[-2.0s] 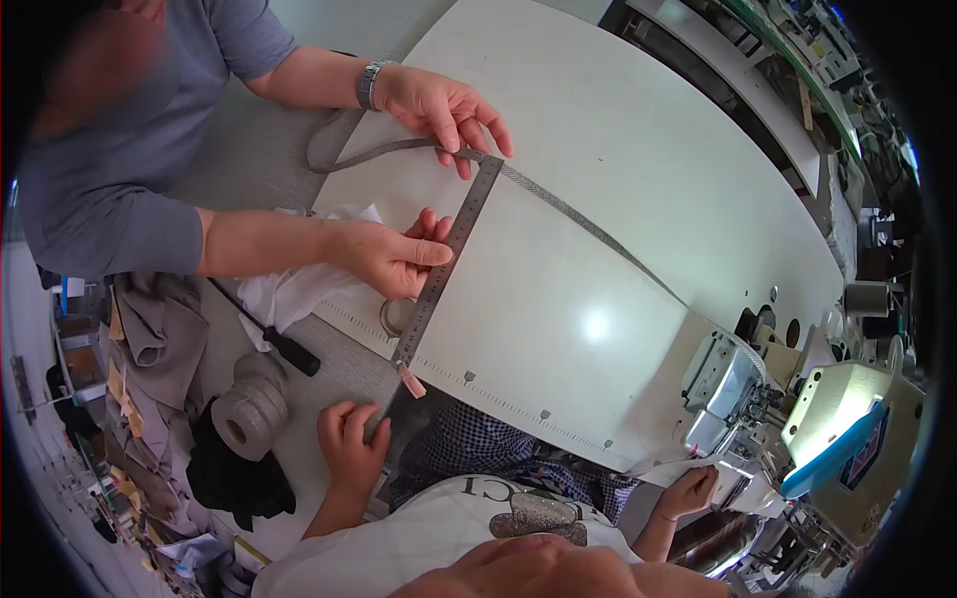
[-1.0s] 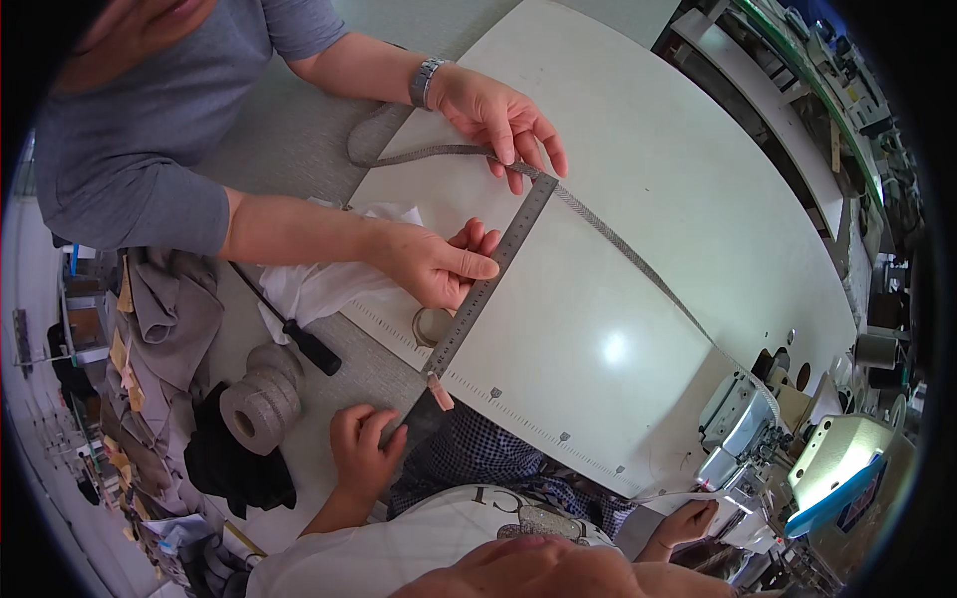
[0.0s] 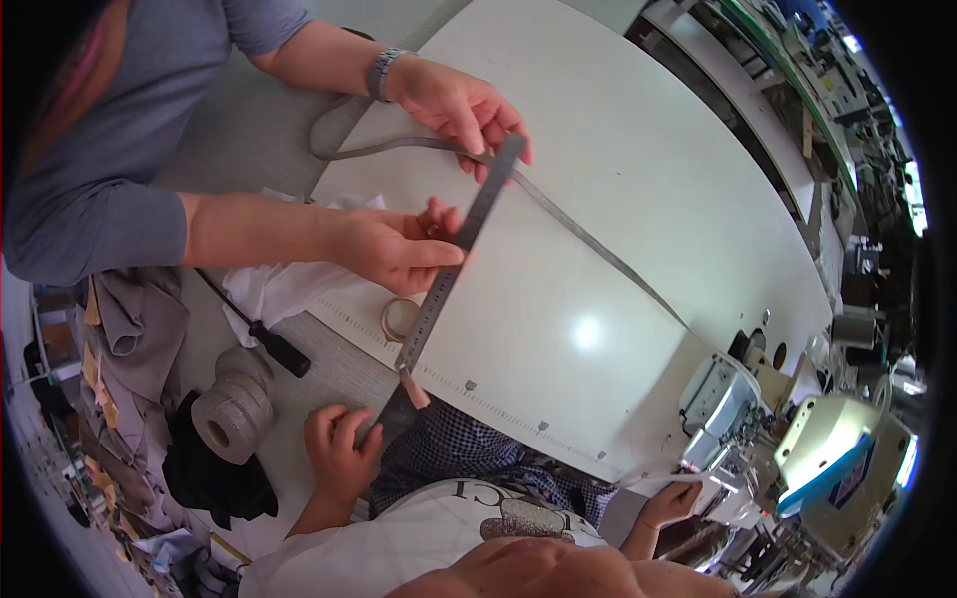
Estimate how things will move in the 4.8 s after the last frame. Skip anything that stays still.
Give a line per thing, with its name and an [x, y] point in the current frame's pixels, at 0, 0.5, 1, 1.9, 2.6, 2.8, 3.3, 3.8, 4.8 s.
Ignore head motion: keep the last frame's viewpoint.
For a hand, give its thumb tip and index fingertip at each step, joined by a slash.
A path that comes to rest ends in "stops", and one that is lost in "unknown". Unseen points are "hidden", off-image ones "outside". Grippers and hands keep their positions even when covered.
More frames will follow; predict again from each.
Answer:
grey fabric strip: [576, 229] [576, 229] [576, 229] [576, 229] [576, 229] [576, 229] [576, 229] [576, 229] [604, 214]
left hand: [376, 428]/[366, 415] [369, 410]/[359, 395] [365, 390]/[357, 379] [364, 387]/[354, 375] [368, 394]/[356, 383] [371, 402]/[362, 390] [376, 418]/[367, 403] [377, 430]/[369, 414] [375, 427]/[364, 410]
right hand: [690, 480]/[688, 475] [684, 462]/[682, 457] [684, 453]/[683, 451] [681, 452]/[681, 450] [684, 456]/[682, 452] [687, 458]/[684, 453] [691, 472]/[688, 463] [657, 518]/[652, 515] [616, 241]/[594, 218]

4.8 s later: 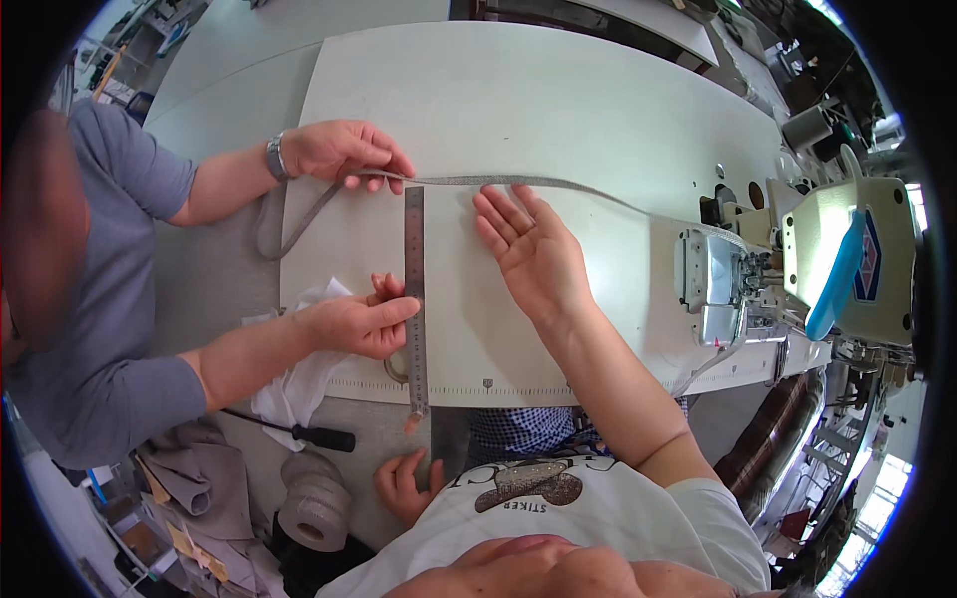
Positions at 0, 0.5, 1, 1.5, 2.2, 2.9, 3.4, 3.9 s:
grey fabric strip: [516, 179] [504, 176] [496, 180] [492, 182] [491, 186] [488, 187] stops
right hand: [533, 196]/[510, 188] [535, 182]/[517, 168] [539, 185]/[521, 169] stops

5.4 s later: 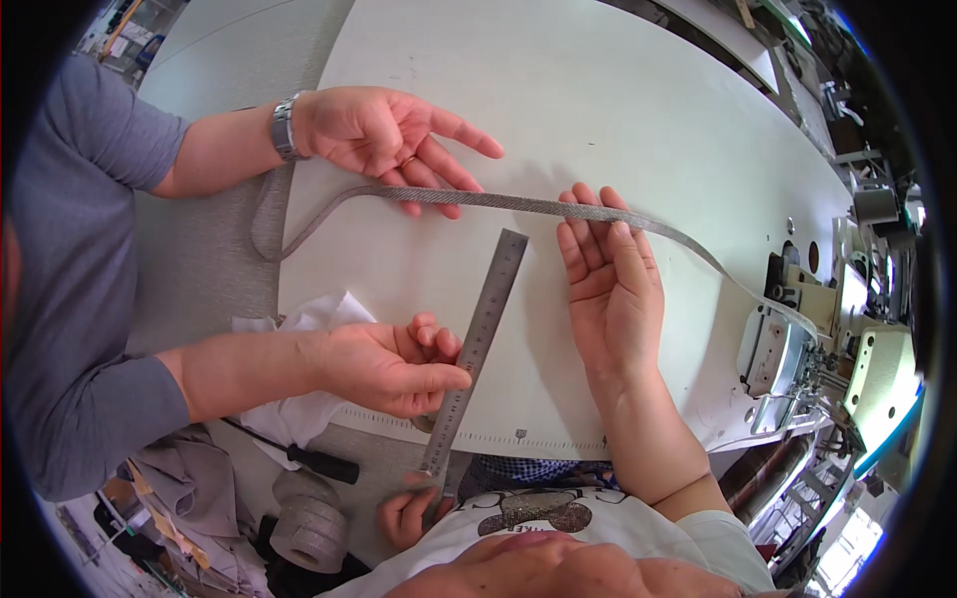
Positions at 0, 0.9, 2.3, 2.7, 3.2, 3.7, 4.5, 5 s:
grey fabric strip: [576, 211] [600, 213] [663, 286] [663, 286] [663, 286] [768, 299] [765, 303] [751, 281]
left hand: [450, 500]/[431, 492] [437, 495]/[419, 486] [635, 455]/[645, 451] [732, 403]/[763, 398] [702, 267]/[699, 252] [791, 274]/[800, 197] [788, 253]/[791, 179] [779, 237]/[777, 167]
right hand: [624, 221]/[602, 191] [600, 220]/[579, 189] [689, 444]/[682, 438] [739, 445]/[734, 442] [752, 442]/[752, 448] [721, 419]/[716, 420] stops

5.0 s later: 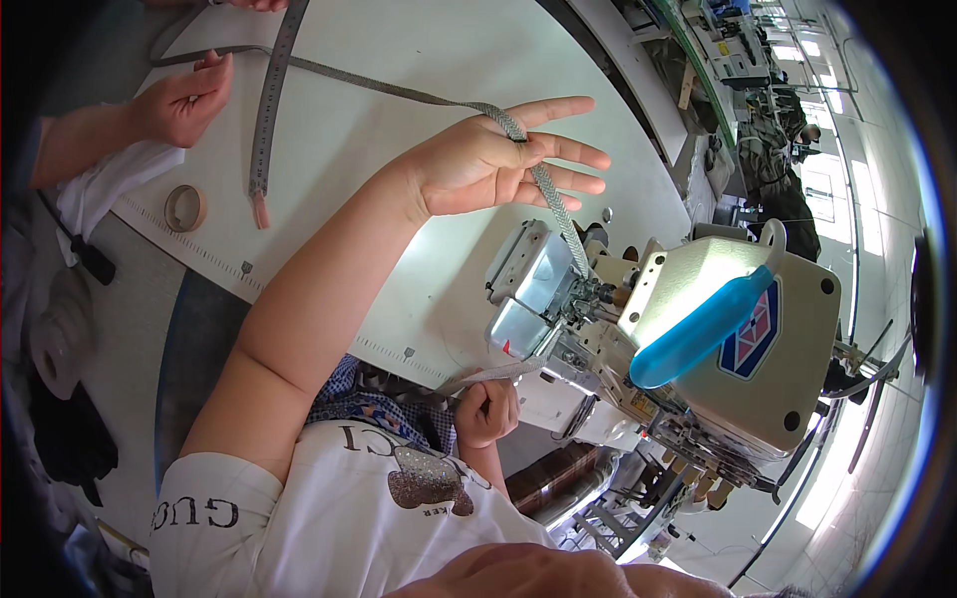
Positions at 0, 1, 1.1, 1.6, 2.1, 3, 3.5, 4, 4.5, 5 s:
grey fabric strip: [478, 106] [482, 107] [482, 106] [476, 100] [479, 93] [440, 106] [434, 105] [442, 101] [462, 79] [430, 113]
left hand: [556, 141]/[588, 111] [555, 142]/[590, 111] [556, 140]/[589, 109] [552, 122]/[590, 105] [534, 80]/[597, 94] [454, 39]/[600, 84] [528, 197]/[597, 110] [544, 164]/[581, 163] [538, 97]/[564, 145] [522, 120]/[497, 147]

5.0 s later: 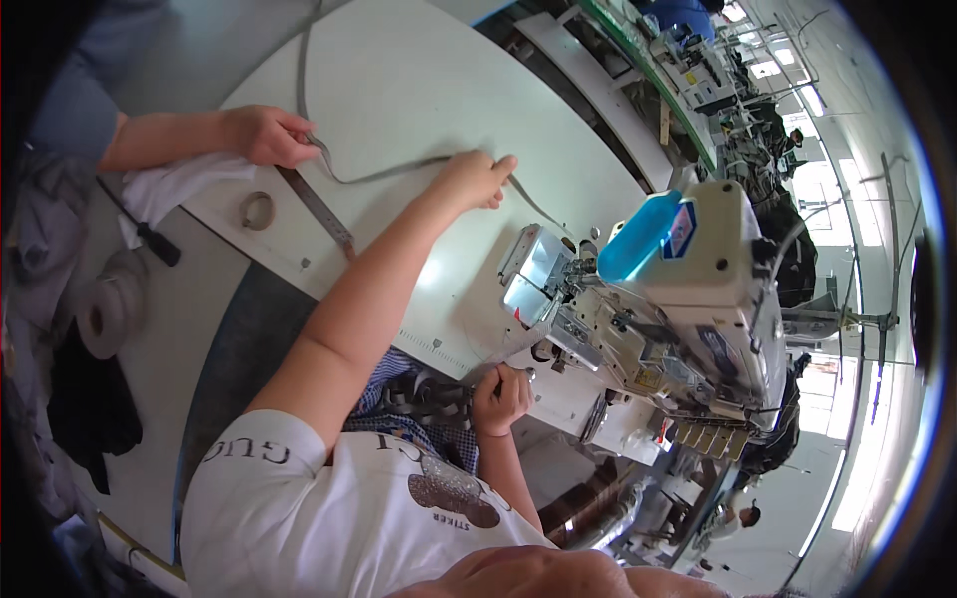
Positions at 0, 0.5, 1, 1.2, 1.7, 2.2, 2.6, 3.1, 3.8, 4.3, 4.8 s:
grey fabric strip: [446, 158] [515, 269] [515, 269] [515, 269] [515, 269] hidden hidden hidden hidden hidden hidden
crumpled white cloth: hidden hidden [684, 414] [684, 414] [684, 414] [678, 414] [677, 412] [672, 407] [704, 417] [698, 404] [680, 386]
red-handled tool: hidden hidden [663, 428] [663, 428] [663, 428] [650, 436] [656, 435] [654, 439] [682, 443] [673, 433] [660, 418]
left hand: [516, 158]/[499, 183] [608, 576]/[622, 510] outside outside [605, 472]/[601, 451] [561, 427]/[555, 410] [562, 429]/[555, 410] [558, 428]/[551, 409] stops
right hand: [498, 367]/[496, 367] [487, 378]/[492, 372] [589, 462]/[594, 459] [641, 459]/[645, 458] [675, 386]/[681, 379] [660, 408]/[660, 405] [652, 414]/[669, 408] [654, 416]/[661, 400] [693, 413]/[693, 406] [686, 404]/[686, 400] [665, 424]/[662, 420]

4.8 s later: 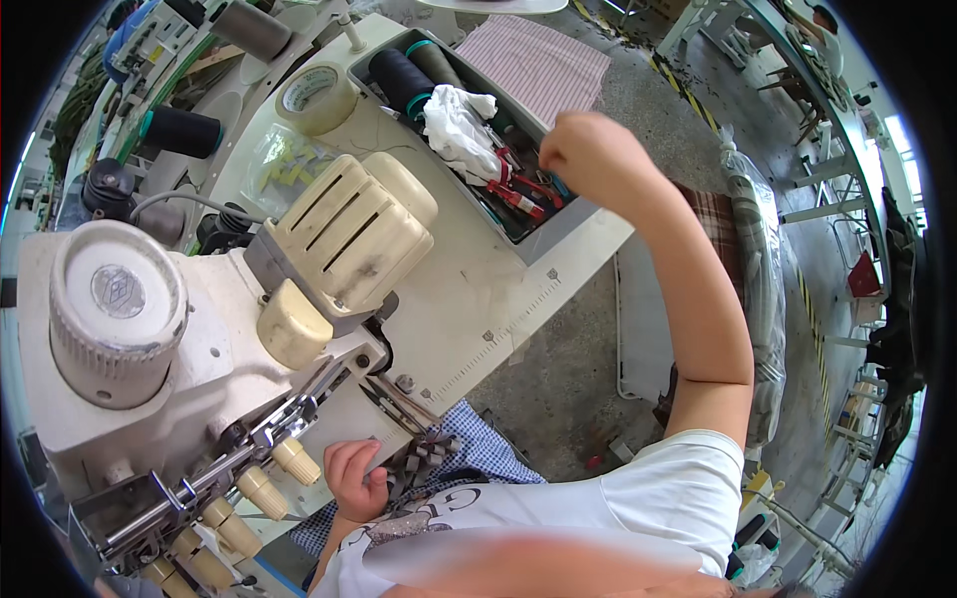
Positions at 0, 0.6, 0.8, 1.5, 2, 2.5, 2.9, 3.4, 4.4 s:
crumpled white cloth: [461, 132] [461, 132] [461, 132] [469, 132] [508, 147] [509, 162] [493, 182] stops
dark navy thread spool: [401, 81] [401, 81] [401, 81] [401, 81] [401, 81] [401, 81] [389, 70] [403, 60] [500, 142]
right hand: [562, 164]/[553, 165] [561, 178]/[546, 170] [555, 173]/[543, 163] [496, 147]/[475, 105] [558, 161]/[560, 154] [546, 195]/[544, 187] [395, 104]/[405, 68] [407, 76]/[426, 53] [510, 161]/[516, 142]

